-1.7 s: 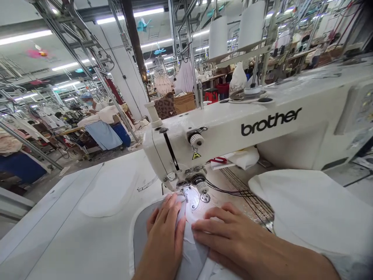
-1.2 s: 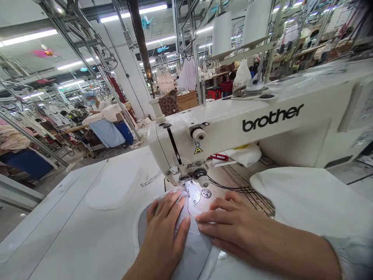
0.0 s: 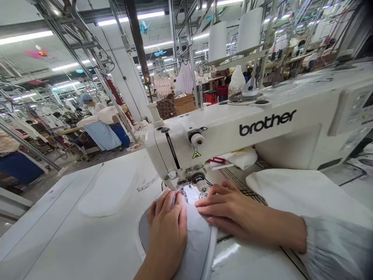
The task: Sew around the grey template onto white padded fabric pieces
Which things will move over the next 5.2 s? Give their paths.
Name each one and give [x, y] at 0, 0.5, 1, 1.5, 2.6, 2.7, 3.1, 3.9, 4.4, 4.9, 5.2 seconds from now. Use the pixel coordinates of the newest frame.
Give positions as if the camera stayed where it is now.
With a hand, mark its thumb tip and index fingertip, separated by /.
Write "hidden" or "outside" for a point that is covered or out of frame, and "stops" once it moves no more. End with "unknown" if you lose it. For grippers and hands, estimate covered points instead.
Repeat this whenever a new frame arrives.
grey template: [175, 240] [173, 231] [168, 225] [166, 219] [164, 202] [164, 202] [164, 201] [163, 199] stops
white padded fabric piece: [177, 241] [174, 232] [170, 227] [167, 221] [165, 204] [166, 204] [165, 203] [164, 201] stops
left hand: [179, 207]/[182, 197] [179, 204]/[181, 196] [180, 200]/[183, 199] [178, 197]/[178, 203] [179, 196]/[179, 204] [180, 197]/[180, 204] [181, 203]/[184, 198] [180, 203]/[183, 197] [179, 219]/[184, 201] [175, 220]/[186, 209] [178, 219]/[185, 208]
right hand: [208, 220]/[195, 217] [204, 219]/[196, 219] [197, 221]/[196, 220] [190, 223]/[190, 214] [189, 238]/[187, 219] [191, 236]/[188, 221] [195, 233]/[190, 220] [195, 230]/[190, 220] [192, 233]/[191, 220] [189, 233]/[194, 223] [190, 231]/[194, 224]

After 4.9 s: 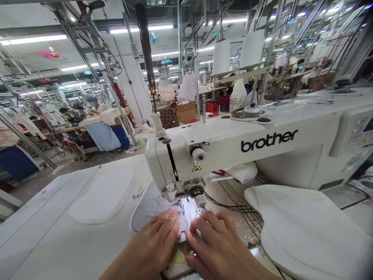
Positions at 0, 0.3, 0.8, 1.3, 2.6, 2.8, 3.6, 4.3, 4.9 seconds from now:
grey template: [159, 208] [158, 208] [158, 210] [159, 207] [157, 202] [157, 202] [156, 201] [153, 205] [151, 210]
white padded fabric piece: [160, 210] [159, 210] [159, 212] [160, 208] [158, 204] [157, 204] [157, 203] [154, 206] [152, 211]
left hand: [170, 234]/[182, 222] [173, 233]/[181, 221] [175, 221]/[181, 215] [175, 219]/[181, 208] [174, 216]/[181, 215] [173, 215]/[180, 214] [171, 215]/[182, 212] [173, 215]/[182, 216] [171, 215]/[182, 212]
right hand: [184, 249]/[190, 239] [185, 248]/[190, 239] [187, 258]/[186, 240] [179, 260]/[183, 233] [189, 232]/[187, 225] [189, 233]/[186, 224] [190, 232]/[185, 219] [188, 244]/[183, 224] [189, 236]/[188, 228]

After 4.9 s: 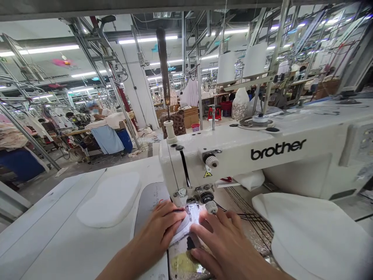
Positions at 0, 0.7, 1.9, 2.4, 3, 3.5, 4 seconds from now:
grey template: [159, 215] [157, 220] [152, 237] [151, 248] [152, 251] [158, 257] [157, 265]
white padded fabric piece: [160, 216] [158, 222] [153, 238] [151, 249] [152, 252] [158, 258] [158, 266]
left hand: [178, 221]/[189, 218] [177, 221]/[188, 217] [179, 226]/[188, 218] [182, 233]/[190, 220] stops
right hand: [197, 244]/[196, 234] [202, 239]/[196, 228] [199, 238]/[198, 232] [201, 239]/[200, 239] [202, 237]/[200, 238] [203, 236]/[203, 240] [205, 252]/[203, 258]

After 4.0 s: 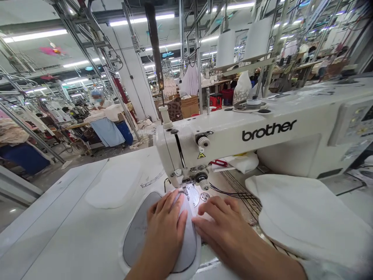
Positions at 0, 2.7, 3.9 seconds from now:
grey template: [159, 233] [66, 233] [66, 233]
white padded fabric piece: [160, 235] [159, 214] [155, 206]
left hand: [180, 209]/[183, 196] [182, 210]/[190, 201] [178, 215]/[189, 216]

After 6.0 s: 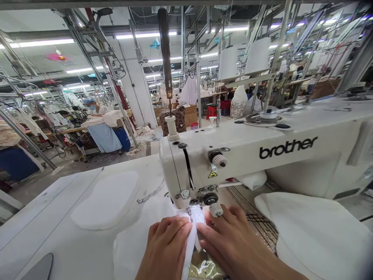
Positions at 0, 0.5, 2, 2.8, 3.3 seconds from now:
white padded fabric piece: [153, 241] [155, 245] [162, 251] [161, 251] [163, 256]
left hand: [184, 240]/[194, 226] [185, 240]/[192, 223] [184, 233]/[187, 216] [183, 234]/[185, 215] [188, 236]/[185, 213]
right hand: [209, 230]/[204, 233] [207, 233]/[209, 237] [202, 249]/[211, 262] [203, 247]/[210, 266] [203, 254]/[203, 268]

